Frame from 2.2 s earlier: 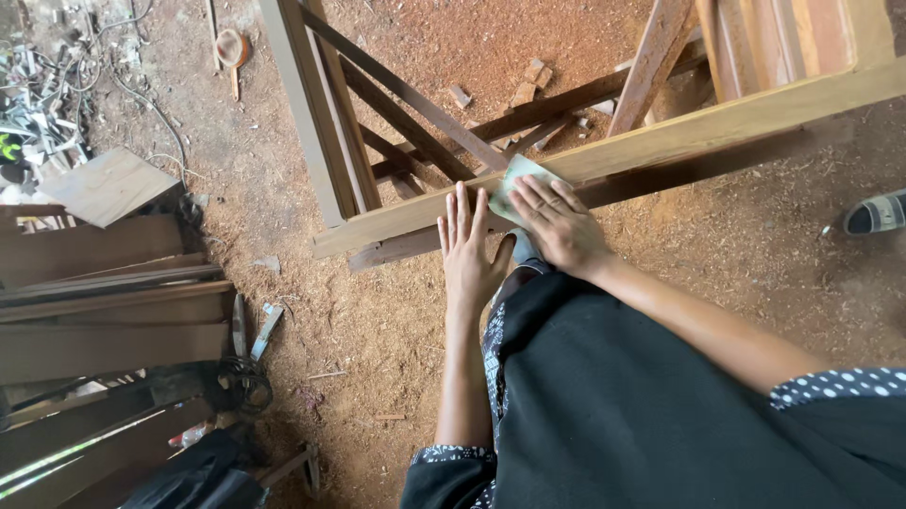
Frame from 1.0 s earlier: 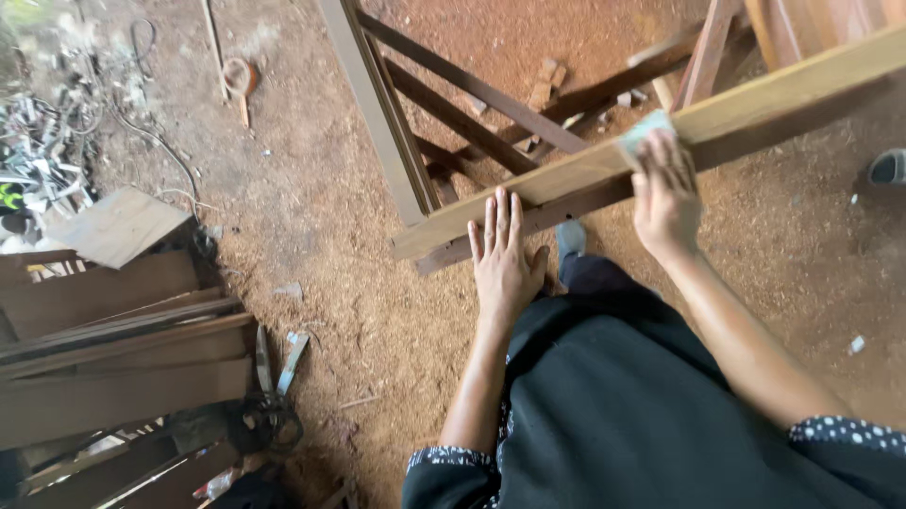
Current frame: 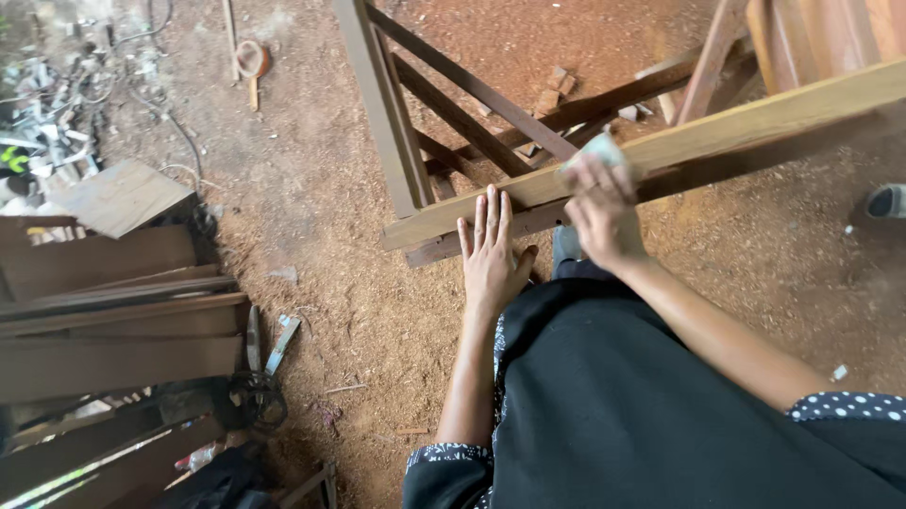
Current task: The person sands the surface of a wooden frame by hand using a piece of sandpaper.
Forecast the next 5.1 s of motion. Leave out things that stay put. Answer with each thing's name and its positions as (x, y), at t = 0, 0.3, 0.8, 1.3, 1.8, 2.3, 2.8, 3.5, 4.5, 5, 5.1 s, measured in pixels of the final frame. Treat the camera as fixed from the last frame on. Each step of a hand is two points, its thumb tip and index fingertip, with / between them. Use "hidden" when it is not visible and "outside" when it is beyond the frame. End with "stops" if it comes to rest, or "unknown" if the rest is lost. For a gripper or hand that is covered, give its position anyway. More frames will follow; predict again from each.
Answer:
pale green folded sandpaper: (599, 158) (742, 132) (573, 183) (589, 226) (499, 283) (406, 317) (274, 276) (249, 191) (138, 184) (125, 187) (124, 180)
left hand: (534, 249)/(499, 194) (529, 248)/(477, 200) (472, 278)/(411, 241) (485, 320)/(441, 262) (417, 322)/(392, 271) (360, 349)/(341, 298) (230, 291)/(232, 244) (199, 233)/(191, 181) (125, 175)/(133, 125) (123, 167)/(124, 114) (118, 153)/(112, 91)
right hand: (579, 194)/(578, 167) (691, 165)/(692, 133) (556, 229)/(550, 193) (541, 259)/(542, 227) (476, 323)/(473, 292) (405, 354)/(398, 326) (269, 307)/(269, 277) (236, 211)/(241, 183) (124, 181)/(136, 161) (113, 184)/(127, 173) (112, 174)/(129, 161)

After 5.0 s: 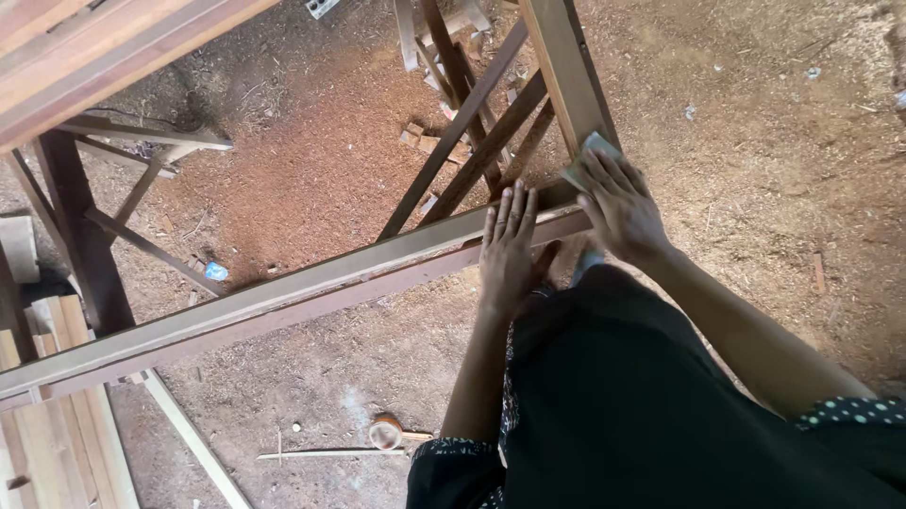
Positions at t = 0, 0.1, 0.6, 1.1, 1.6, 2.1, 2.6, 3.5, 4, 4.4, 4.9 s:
pale green folded sandpaper: (592, 157) (587, 152) (566, 144) (482, 185) (420, 183) (507, 162) (536, 154) (519, 181) (503, 182) (491, 176) (443, 176)
left hand: (562, 240)/(528, 189) (550, 239)/(512, 190) (456, 257)/(410, 219) (448, 249)/(419, 199) (433, 245)/(405, 195) (436, 243)/(404, 195) (444, 243)/(413, 196) (448, 269)/(398, 233) (426, 269)/(383, 235) (379, 267)/(330, 231) (372, 265)/(340, 213)
right hand: (584, 202)/(578, 168) (577, 194)/(570, 161) (547, 181)/(542, 148) (473, 192)/(463, 173) (429, 197)/(416, 185) (493, 189)/(484, 166) (509, 195)/(503, 166) (500, 225)/(497, 191) (491, 221)/(488, 186) (473, 212)/(474, 177) (450, 205)/(446, 175)

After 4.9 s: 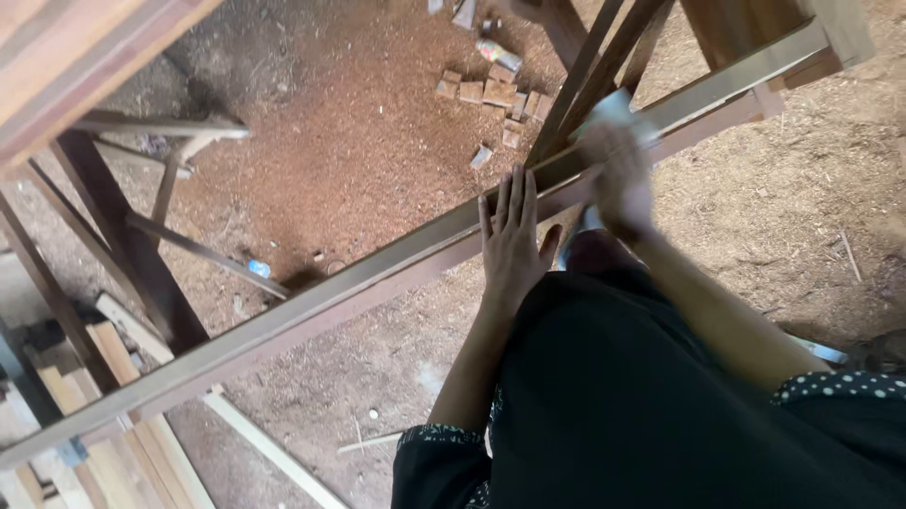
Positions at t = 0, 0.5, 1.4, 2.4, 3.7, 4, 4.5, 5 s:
pale green folded sandpaper: (613, 119) (579, 145) (581, 130) (643, 94) (668, 88) (655, 83) (635, 106) (616, 127)
left hand: (561, 221)/(525, 171) (547, 219)/(515, 167) (559, 213)/(519, 164) (536, 227)/(500, 176) (551, 220)/(516, 174) (554, 217)/(516, 173) (555, 216)/(525, 170) (556, 211)/(525, 169)
right hand: (621, 148)/(618, 116) (600, 168)/(585, 148) (591, 177)/(578, 150) (610, 138)/(599, 113) (637, 137)/(631, 114) (633, 132)/(621, 104) (630, 153)/(625, 122) (620, 168)/(609, 144)

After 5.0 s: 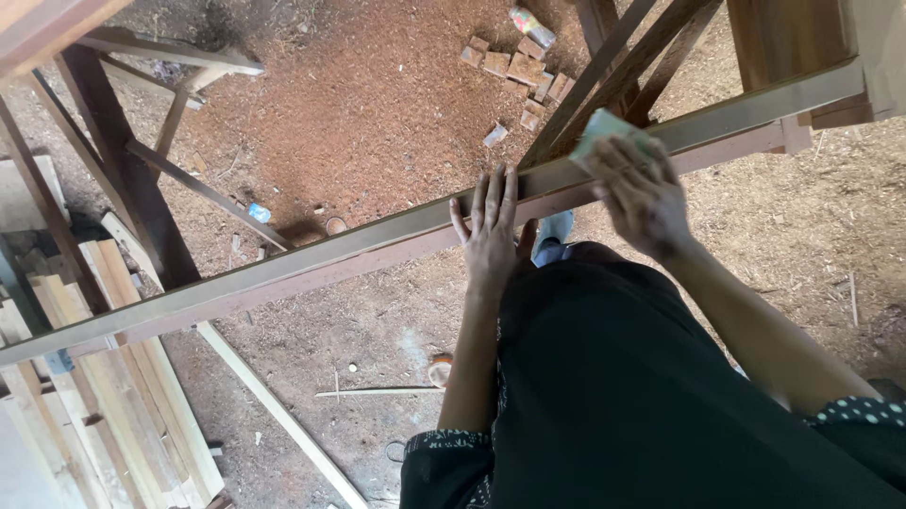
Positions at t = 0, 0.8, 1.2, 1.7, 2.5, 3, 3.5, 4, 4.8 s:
pale green folded sandpaper: (606, 137) (605, 130) (605, 128) (607, 129) (623, 115) (599, 127) (690, 82) (634, 117) (666, 141)
left hand: (536, 216)/(508, 169) (538, 217)/(506, 170) (535, 214)/(501, 169) (536, 212)/(506, 166) (540, 211)/(516, 166) (546, 213)/(528, 161) (551, 205)/(558, 145) (542, 196)/(554, 139) (577, 185)/(567, 153)
right hand: (604, 180)/(597, 154) (593, 165)/(597, 170) (594, 164)/(600, 162) (603, 162)/(608, 165) (616, 151)/(618, 157) (600, 162)/(600, 154) (660, 113)/(652, 105) (621, 125)/(627, 105) (642, 156)/(646, 145)

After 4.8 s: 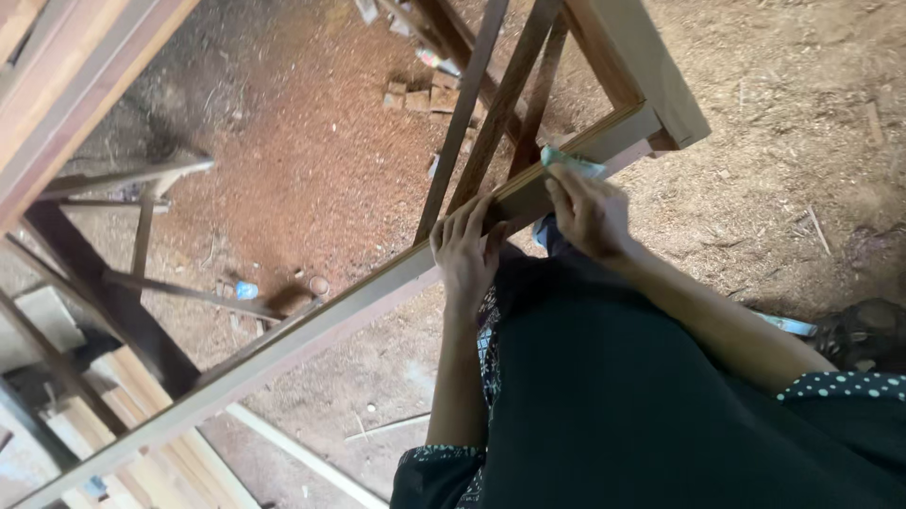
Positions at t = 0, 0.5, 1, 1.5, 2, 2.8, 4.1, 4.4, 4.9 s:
pale green folded sandpaper: (569, 163) (629, 148) (680, 120) (638, 152) (640, 138) (569, 175) (490, 217) (514, 195) (502, 192)
left hand: (505, 224)/(486, 198) (541, 225)/(523, 201) (564, 222)/(543, 197) (567, 224)/(548, 199) (548, 233)/(527, 208) (433, 280)/(427, 268) (429, 289)/(385, 264) (431, 293)/(390, 265) (427, 310)/(384, 271)
right hand: (553, 182)/(553, 170) (607, 169)/(604, 165) (653, 137)/(646, 132) (627, 160)/(623, 149) (618, 155)/(610, 146) (548, 192)/(545, 189) (490, 228)/(480, 209) (503, 213)/(496, 189) (490, 208)/(482, 190)

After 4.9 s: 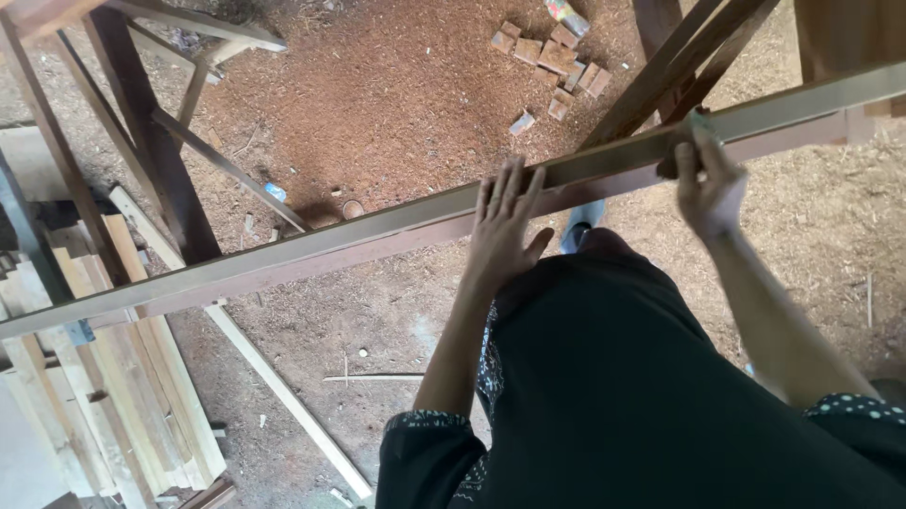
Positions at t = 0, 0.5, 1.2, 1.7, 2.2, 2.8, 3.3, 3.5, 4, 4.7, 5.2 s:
pale green folded sandpaper: (695, 133) (691, 131) (602, 141) (608, 142) (603, 140) (660, 123) (654, 134) (622, 148) (584, 171) (531, 144) (523, 153)
left hand: (554, 230)/(536, 170) (544, 234)/(547, 169) (541, 220)/(525, 157) (546, 212)/(532, 156) (557, 214)/(542, 157) (562, 214)/(550, 158) (562, 223)/(549, 165) (562, 220)/(553, 168) (506, 241)/(477, 199) (479, 228)/(453, 173) (467, 229)/(453, 167)
right hand: (671, 146)/(671, 125) (674, 139)/(672, 116) (602, 157)/(600, 154) (611, 151)/(607, 137) (606, 157)/(606, 138) (652, 140)/(652, 123) (645, 153)/(643, 139) (630, 159)/(620, 149) (581, 189)/(572, 187) (537, 160)/(535, 144) (523, 158)/(526, 143)

